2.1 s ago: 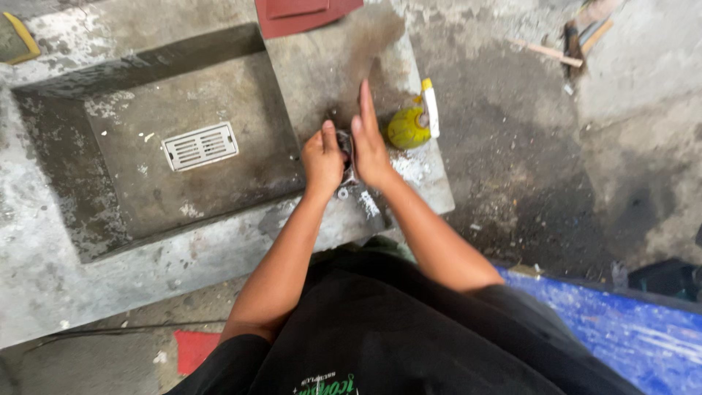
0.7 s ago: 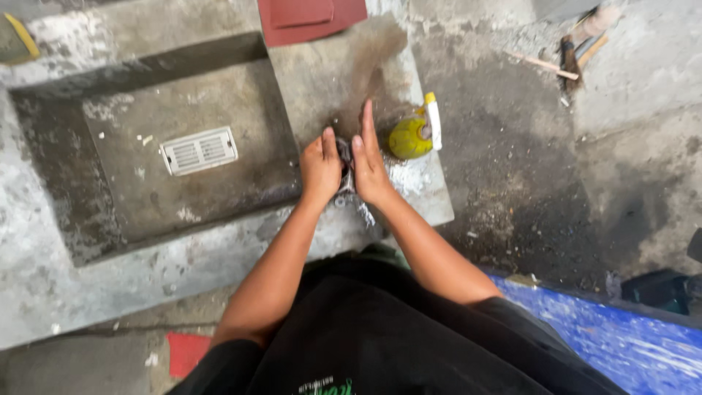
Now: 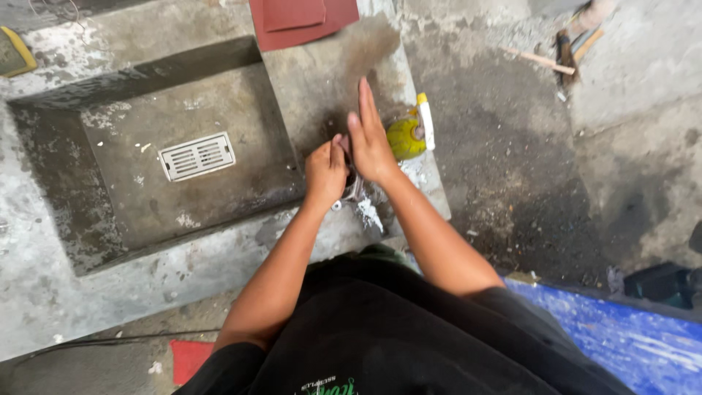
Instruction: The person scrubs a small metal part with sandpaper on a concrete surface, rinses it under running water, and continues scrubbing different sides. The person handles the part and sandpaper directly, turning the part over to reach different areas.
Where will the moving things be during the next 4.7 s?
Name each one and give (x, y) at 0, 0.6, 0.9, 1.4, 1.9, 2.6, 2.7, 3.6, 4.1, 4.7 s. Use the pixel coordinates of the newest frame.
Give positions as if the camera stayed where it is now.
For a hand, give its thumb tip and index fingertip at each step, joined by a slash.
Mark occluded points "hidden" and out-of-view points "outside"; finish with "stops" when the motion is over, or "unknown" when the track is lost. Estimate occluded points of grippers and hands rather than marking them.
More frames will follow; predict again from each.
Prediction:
small metal part (brake caliper): (351, 178) (347, 175) (356, 177) (338, 161) (338, 173) (323, 171) (321, 171) (306, 178) stops
left hand: (336, 138)/(345, 157) (333, 138)/(343, 155) (337, 140)/(343, 137) (329, 124)/(335, 146) (332, 133)/(336, 150) (313, 131)/(315, 155) (310, 131)/(310, 156) (300, 136)/(307, 156) stops
right hand: (348, 119)/(363, 83) (343, 131)/(348, 94) (346, 117)/(357, 78) (339, 114)/(338, 88) (355, 133)/(365, 108) (337, 142)/(353, 115) (338, 134)/(349, 108) (325, 167)/(337, 118) (325, 159)/(337, 117) (317, 162)/(335, 117)

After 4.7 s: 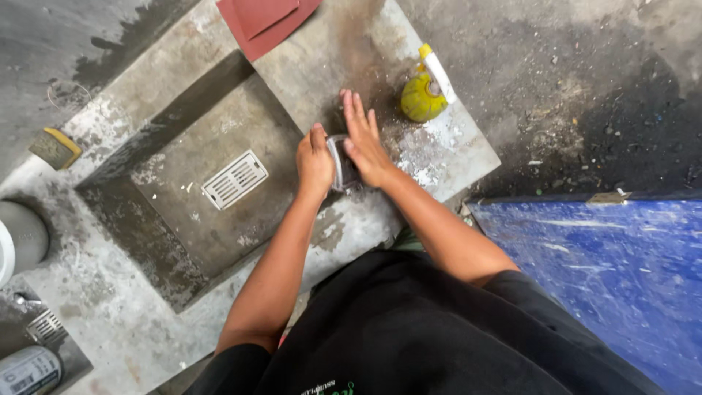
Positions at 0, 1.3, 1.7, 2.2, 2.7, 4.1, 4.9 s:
left hand: (315, 126)/(329, 143) (325, 131)/(336, 141) (326, 131)/(338, 146) (331, 128)/(339, 145) (339, 137)/(333, 125) (320, 128)/(331, 144) (320, 133)/(333, 147)
right hand: (342, 151)/(346, 98) (361, 159)/(355, 98) (356, 153)/(353, 99) (343, 138)/(350, 98) (350, 158)/(347, 106) stops

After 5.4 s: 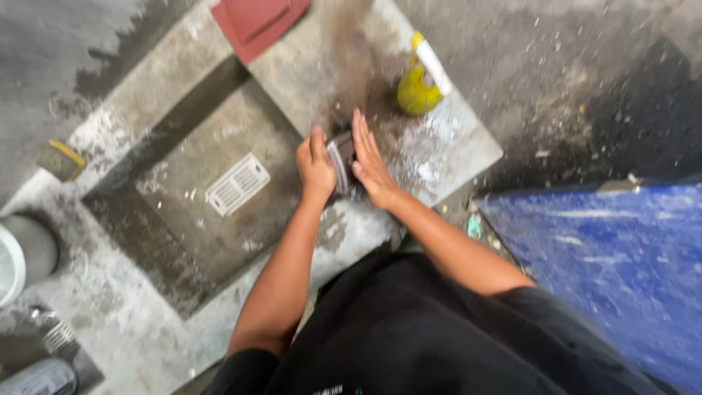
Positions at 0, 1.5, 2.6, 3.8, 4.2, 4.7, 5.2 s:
small metal part (brake caliper): (340, 165) (355, 148) (338, 147) (337, 159) (336, 159) (335, 160) (342, 162)
small piece of brown sandpaper: (350, 156) (399, 152) (351, 168) (353, 179) (342, 191) (346, 183) (356, 180)
left hand: (313, 128)/(327, 151) (330, 109)/(339, 132) (318, 121)/(319, 140) (313, 143)/(313, 160) (310, 151)/(312, 166) (311, 152)/(312, 167) (319, 150)/(318, 166)
right hand: (351, 169)/(352, 115) (416, 142)/(406, 131) (361, 176)/(357, 162) (357, 185)/(352, 171) (356, 193)/(348, 184) (358, 195)/(354, 186) (370, 186)/(364, 183)

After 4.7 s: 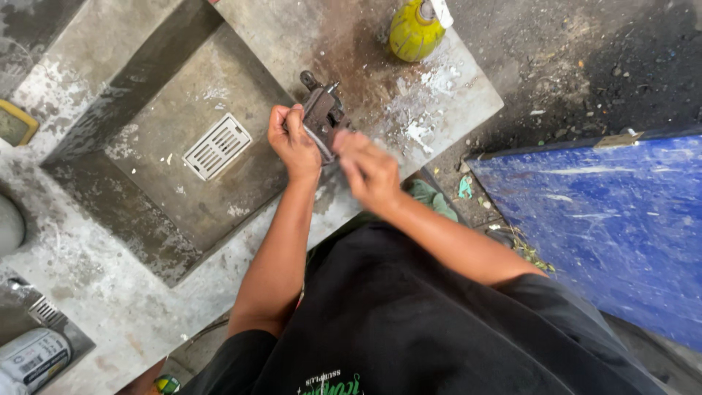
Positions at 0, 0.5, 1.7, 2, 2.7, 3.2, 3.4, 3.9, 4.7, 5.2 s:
small piece of brown sandpaper: (333, 140) (345, 137) (364, 128) (349, 131) (335, 130) (345, 122) (339, 126) (335, 133) (344, 120) (341, 126)
left hand: (294, 108)/(296, 124) (303, 105)/(302, 123) (303, 86)/(305, 105) (300, 91)/(303, 108) (294, 94)/(299, 108) (295, 91)/(299, 109) (295, 89)/(300, 105) (292, 87)/(297, 105) stops
right hand: (347, 154)/(342, 144) (360, 144)/(353, 141) (377, 134)/(372, 121) (354, 140)/(350, 126) (349, 142)/(342, 125) (353, 137)/(346, 121) (351, 138)/(344, 123) (350, 145)/(345, 129) (352, 136)/(346, 122) (349, 137)/(340, 124)

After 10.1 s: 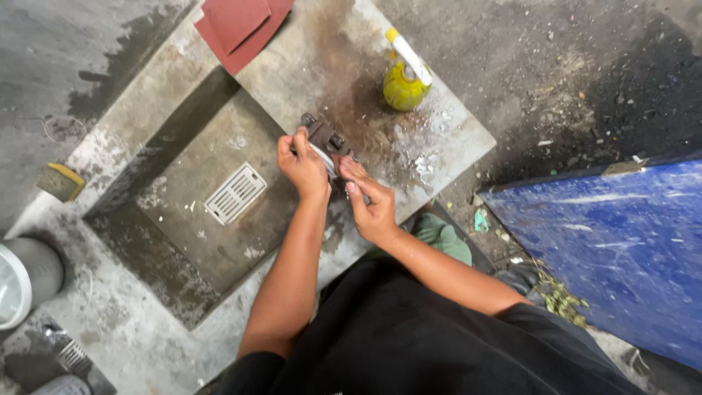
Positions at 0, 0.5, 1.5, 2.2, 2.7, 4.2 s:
small metal part (brake caliper): (325, 145) (324, 146) (329, 149) (329, 152) (329, 146) (328, 161)
small piece of brown sandpaper: (340, 166) (345, 159) (343, 171) (349, 157) (345, 176) (320, 157)
left hand: (299, 130)/(302, 148) (299, 130)/(303, 144) (301, 133)/(305, 151) (303, 138)/(308, 150) (302, 132)/(306, 149) (292, 163)/(312, 168)
right hand: (354, 175)/(346, 162) (355, 175)/(349, 162) (356, 182)/(348, 168) (357, 176)/(351, 163) (357, 189)/(348, 175) (337, 174)/(327, 159)

